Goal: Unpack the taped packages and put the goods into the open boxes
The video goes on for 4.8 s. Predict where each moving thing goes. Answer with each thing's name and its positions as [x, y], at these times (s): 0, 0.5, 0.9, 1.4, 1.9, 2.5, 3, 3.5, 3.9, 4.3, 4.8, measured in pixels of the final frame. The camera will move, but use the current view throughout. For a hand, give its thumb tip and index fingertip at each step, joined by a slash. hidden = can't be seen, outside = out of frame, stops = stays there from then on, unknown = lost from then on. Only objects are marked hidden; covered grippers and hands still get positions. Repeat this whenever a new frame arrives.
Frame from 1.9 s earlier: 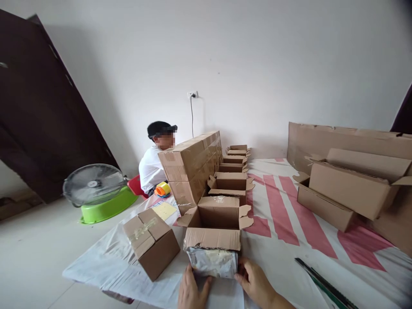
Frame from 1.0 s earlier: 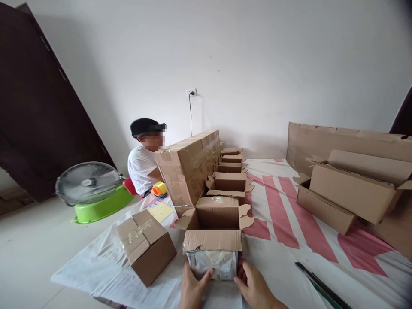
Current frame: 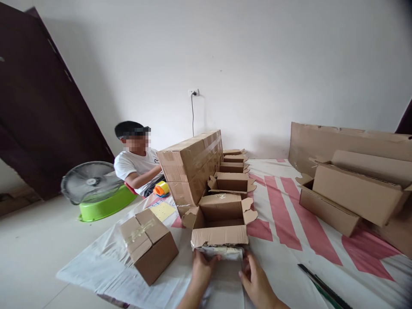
open empty cardboard box: [220, 223] [224, 221] [231, 205] [229, 204] [230, 200] stops
white plastic packet: [220, 253] [226, 249] [227, 225] [225, 225] [223, 216] [222, 219] stops
small taped cardboard box: [149, 245] [149, 245] [149, 245] [149, 245] [149, 245] [149, 245] [161, 248] [271, 292] [276, 292] [276, 287] [275, 285]
green utility knife: [325, 288] [325, 288] [325, 288] [325, 288] [325, 288] [325, 288] [325, 288] [325, 288] [328, 282] [288, 267] [306, 275]
left hand: [216, 253]/[205, 243] [218, 246]/[209, 240] [220, 226]/[211, 217] [223, 233]/[224, 228] [225, 240]/[228, 222] [220, 265]/[222, 248] [146, 222]/[142, 224] [223, 294]/[225, 278] [251, 307]/[255, 287] stops
right hand: [243, 272]/[241, 253] [245, 269]/[244, 253] [245, 270]/[242, 256] [246, 272]/[240, 261] [245, 273]/[240, 266] [243, 274]/[240, 272] [240, 271]/[239, 269] [309, 266]/[307, 264] [332, 292]/[330, 280] [310, 274]/[283, 263] [336, 282]/[304, 275]

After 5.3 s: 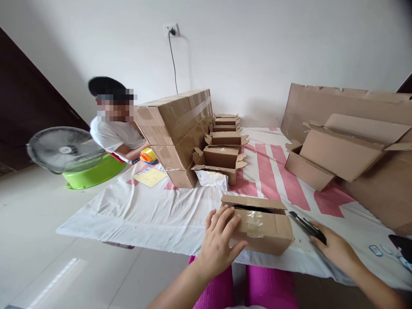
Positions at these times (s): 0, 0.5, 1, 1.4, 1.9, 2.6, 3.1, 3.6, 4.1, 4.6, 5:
small taped cardboard box: [256, 224] [255, 223] [252, 221] [258, 213] [258, 214] [268, 228] stops
green utility knife: [309, 227] [326, 246] stops
scrap of clear tape: hidden hidden hidden hidden hidden [303, 196] [305, 231] [292, 248] hidden hidden hidden
left hand: [245, 239]/[241, 218] [245, 237]/[240, 219] [246, 237]/[241, 221] [246, 235]/[251, 224] [241, 234]/[252, 223] [279, 247]/[258, 222] [273, 252]/[261, 222] [261, 238]/[262, 238] [261, 236]/[261, 237] [266, 241]/[266, 221] [266, 247]/[264, 218]
right hand: [313, 232]/[309, 221] [266, 231]/[264, 223] [256, 213]/[256, 220] [281, 198]/[280, 203] [267, 211]/[265, 209] [304, 193]/[301, 195] [291, 221]/[284, 219] [296, 243]/[279, 241] [279, 246]/[271, 240] [275, 247]/[271, 254] [283, 251]/[277, 256]

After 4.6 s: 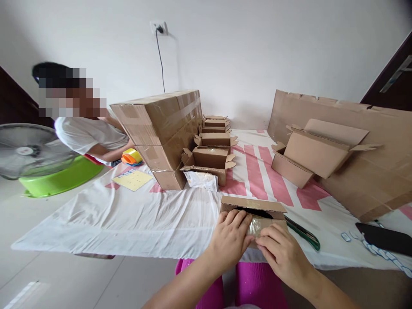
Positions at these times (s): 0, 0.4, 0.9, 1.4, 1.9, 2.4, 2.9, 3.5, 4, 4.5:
left hand: [253, 236]/[254, 218] [254, 241]/[251, 215] [251, 237]/[254, 233] [249, 230]/[252, 233] [246, 229]/[250, 236] [242, 232]/[250, 234] [240, 234]/[248, 239] [245, 234]/[250, 236] [256, 236]/[253, 223] [247, 227]/[251, 219]
right hand: [261, 240]/[258, 248] [269, 243]/[264, 248] [273, 241]/[268, 246] [273, 240]/[268, 245] [271, 241]/[266, 245] [268, 243]/[261, 249] [264, 243]/[256, 244] [264, 242]/[257, 245] [269, 232]/[266, 233] [268, 226]/[264, 229]

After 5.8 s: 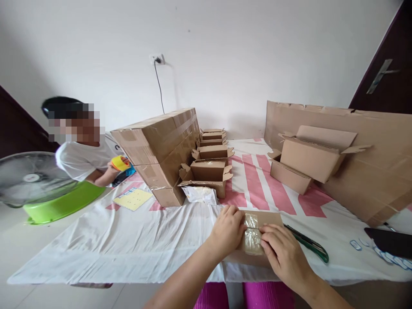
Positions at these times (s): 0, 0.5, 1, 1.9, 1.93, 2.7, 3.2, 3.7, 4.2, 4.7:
small taped cardboard box: [251, 239] [251, 237] [250, 237] [251, 238] [251, 238] [254, 242] [254, 244] [256, 246] [258, 249] [258, 246]
left hand: [243, 224]/[245, 220] [243, 220]/[247, 215] [243, 210]/[247, 212] [240, 212]/[244, 214] [238, 212]/[243, 212] [239, 215]/[246, 218] [241, 215]/[248, 217] stops
right hand: [266, 240]/[260, 241] [265, 237]/[259, 239] [265, 237]/[260, 239] [267, 231]/[261, 231] [267, 228]/[262, 228] [253, 212]/[249, 217] [251, 215]/[249, 216] [257, 220]/[257, 229] [266, 227]/[268, 239] [317, 225]/[317, 231]

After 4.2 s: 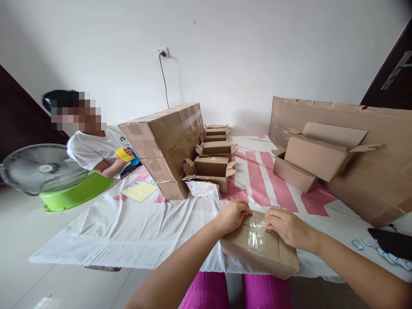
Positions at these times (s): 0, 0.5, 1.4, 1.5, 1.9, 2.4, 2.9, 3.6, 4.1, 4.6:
scrap of clear tape: hidden [315, 224] outside outside [292, 295] [278, 295] [267, 285] [262, 301] [268, 280] [269, 295]
left hand: [246, 211]/[253, 217] [245, 209]/[252, 211] outside/[280, 297] outside/[280, 297] [282, 296]/[269, 292] [282, 297]/[266, 287] [278, 295]/[261, 275] [267, 282]/[266, 296] [264, 286]/[265, 285] [270, 291]/[272, 296]
right hand: [268, 222]/[269, 233] [319, 222]/[319, 228] [292, 294]/[292, 301] [295, 299]/[292, 299] [318, 289]/[320, 294] [284, 295]/[283, 298] [281, 298]/[269, 287] outside [281, 286]/[273, 283] [282, 308]/[302, 307]

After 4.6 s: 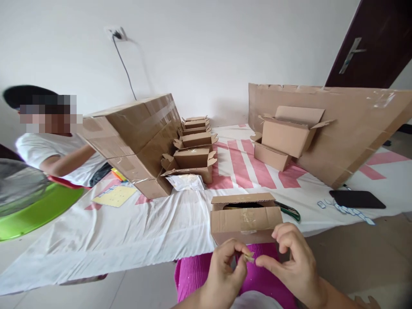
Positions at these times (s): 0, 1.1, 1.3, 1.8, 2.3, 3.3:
yellow snack box: hidden hidden hidden [237, 214] [236, 214] [280, 180]
left hand: [249, 254]/[252, 257] [244, 278]/[252, 280] [217, 219]/[220, 212] [229, 246]/[228, 252] [229, 238]/[224, 225] [218, 230]/[208, 232]
right hand: [257, 262]/[272, 257] [320, 260]/[325, 268] [315, 234]/[316, 242] [260, 221]/[245, 221] [251, 218]/[251, 211] [293, 184]/[284, 185]

